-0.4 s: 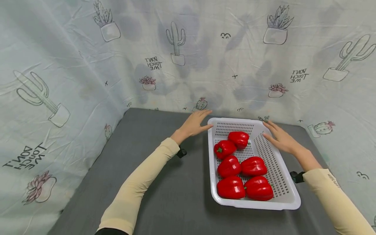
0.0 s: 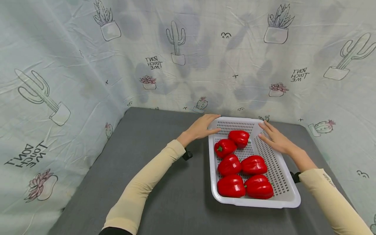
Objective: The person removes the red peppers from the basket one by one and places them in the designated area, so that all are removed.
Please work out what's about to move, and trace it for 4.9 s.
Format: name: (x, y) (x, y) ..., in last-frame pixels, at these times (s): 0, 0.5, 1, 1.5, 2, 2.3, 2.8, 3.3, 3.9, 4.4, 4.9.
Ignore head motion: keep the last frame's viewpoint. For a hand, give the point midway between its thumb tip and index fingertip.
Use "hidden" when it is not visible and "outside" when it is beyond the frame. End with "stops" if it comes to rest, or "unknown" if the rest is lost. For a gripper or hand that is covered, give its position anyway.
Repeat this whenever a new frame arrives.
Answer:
red bell pepper: (225, 148) (225, 148) (225, 148) (226, 148) (226, 148) (227, 147) (228, 145) (229, 142) (224, 134) (218, 129) (206, 125)
left hand: (219, 123) (231, 133) (231, 140) (229, 146) (228, 147) (229, 147) (230, 146) (229, 143) (224, 135) (216, 130) (203, 127)

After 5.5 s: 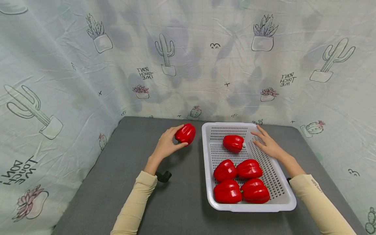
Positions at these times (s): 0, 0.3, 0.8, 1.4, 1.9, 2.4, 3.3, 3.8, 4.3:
red bell pepper: (186, 134) (178, 136) (164, 138) (151, 139) (144, 138) stops
left hand: (184, 135) (176, 136) (163, 139) (149, 137) (141, 136) (141, 135) (147, 129) (160, 127) (174, 128)

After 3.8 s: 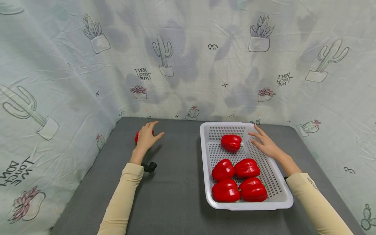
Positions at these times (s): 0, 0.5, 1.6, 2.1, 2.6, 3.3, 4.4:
left hand: (158, 128) (172, 128) (201, 124) (214, 123) (224, 125) (236, 132) (236, 144)

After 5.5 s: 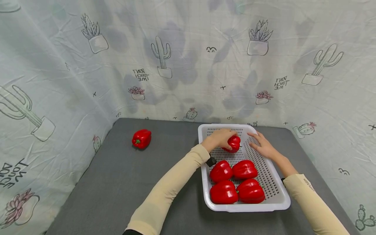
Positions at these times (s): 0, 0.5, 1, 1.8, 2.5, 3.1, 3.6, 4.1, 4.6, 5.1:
red bell pepper: (231, 144) (233, 141) (230, 142) (221, 139) (210, 136) (190, 135) (178, 137) (167, 140) (161, 142) (158, 142)
left hand: (234, 143) (235, 141) (232, 141) (223, 138) (209, 135) (190, 134) (178, 136) (167, 138) (162, 141) (158, 141)

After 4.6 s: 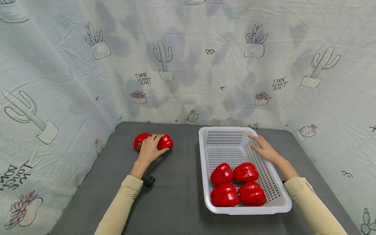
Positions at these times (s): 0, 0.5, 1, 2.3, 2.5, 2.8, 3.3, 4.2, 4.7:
left hand: (164, 143) (160, 142) (159, 142) (183, 138) (190, 140) (199, 142) (212, 148) (231, 163) (232, 171)

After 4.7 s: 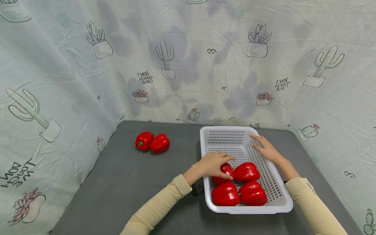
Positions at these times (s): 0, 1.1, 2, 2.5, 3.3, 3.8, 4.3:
red bell pepper: (223, 174) (224, 173) (225, 168) (226, 158) (213, 142) (201, 138) (191, 138)
left hand: (233, 171) (230, 174) (230, 168) (228, 159) (214, 142) (201, 138) (191, 137)

